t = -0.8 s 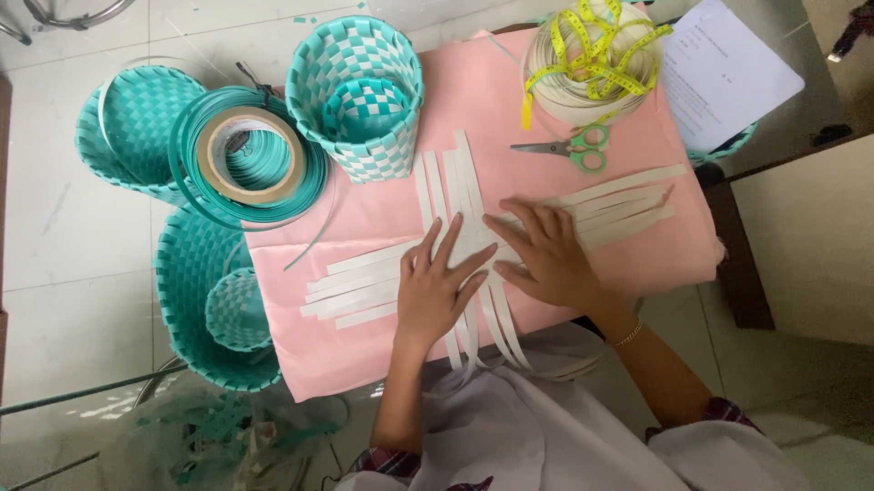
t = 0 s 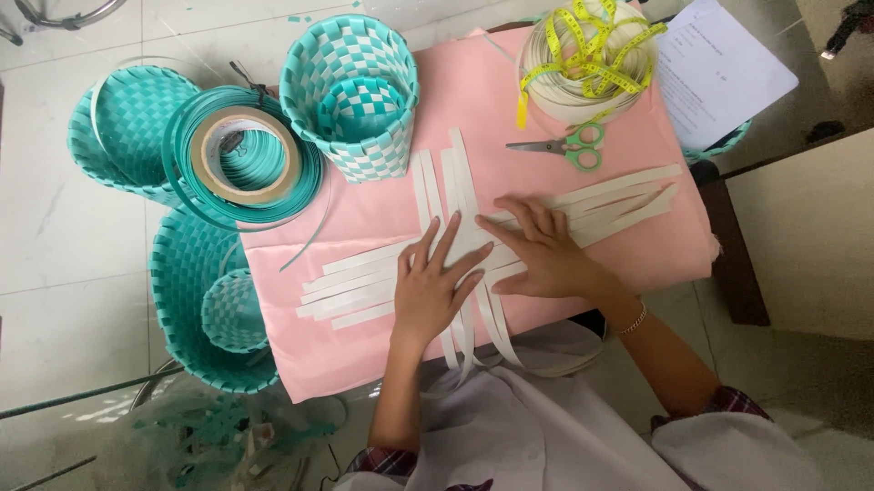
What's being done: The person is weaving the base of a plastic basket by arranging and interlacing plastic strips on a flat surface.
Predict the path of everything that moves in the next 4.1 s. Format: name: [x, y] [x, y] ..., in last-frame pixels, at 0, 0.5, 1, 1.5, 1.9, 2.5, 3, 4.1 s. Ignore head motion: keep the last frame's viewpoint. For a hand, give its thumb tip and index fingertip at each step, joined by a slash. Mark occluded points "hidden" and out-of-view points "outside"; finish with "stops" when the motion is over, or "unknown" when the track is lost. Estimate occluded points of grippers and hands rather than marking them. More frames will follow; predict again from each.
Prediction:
interlaced white plastic strips: [470, 243] [468, 244] [463, 251] stops
left hand: [484, 274]/[492, 248] [486, 274]/[492, 247] [463, 268]/[460, 225] [449, 302]/[434, 229] [457, 299]/[439, 227] [452, 310]/[442, 235] [448, 294]/[441, 240] [450, 283]/[447, 244]

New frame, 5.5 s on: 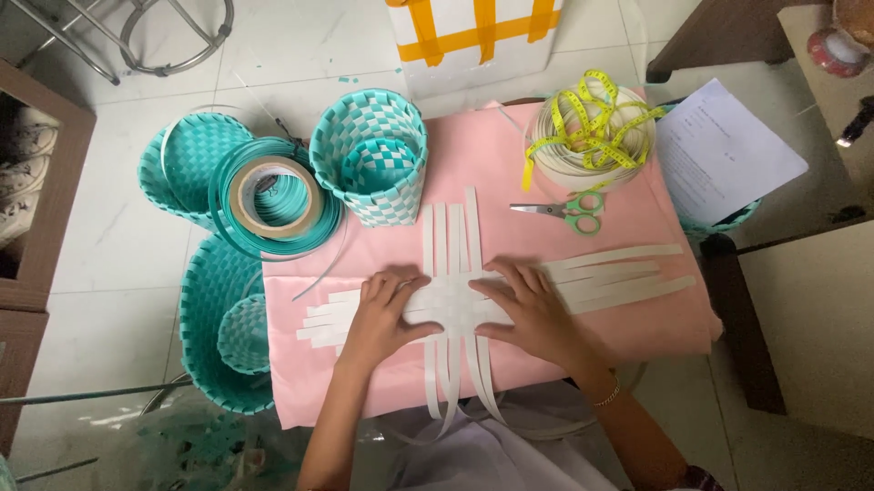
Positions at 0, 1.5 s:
left hand: [443, 328]/[428, 279] [460, 333]/[449, 286]

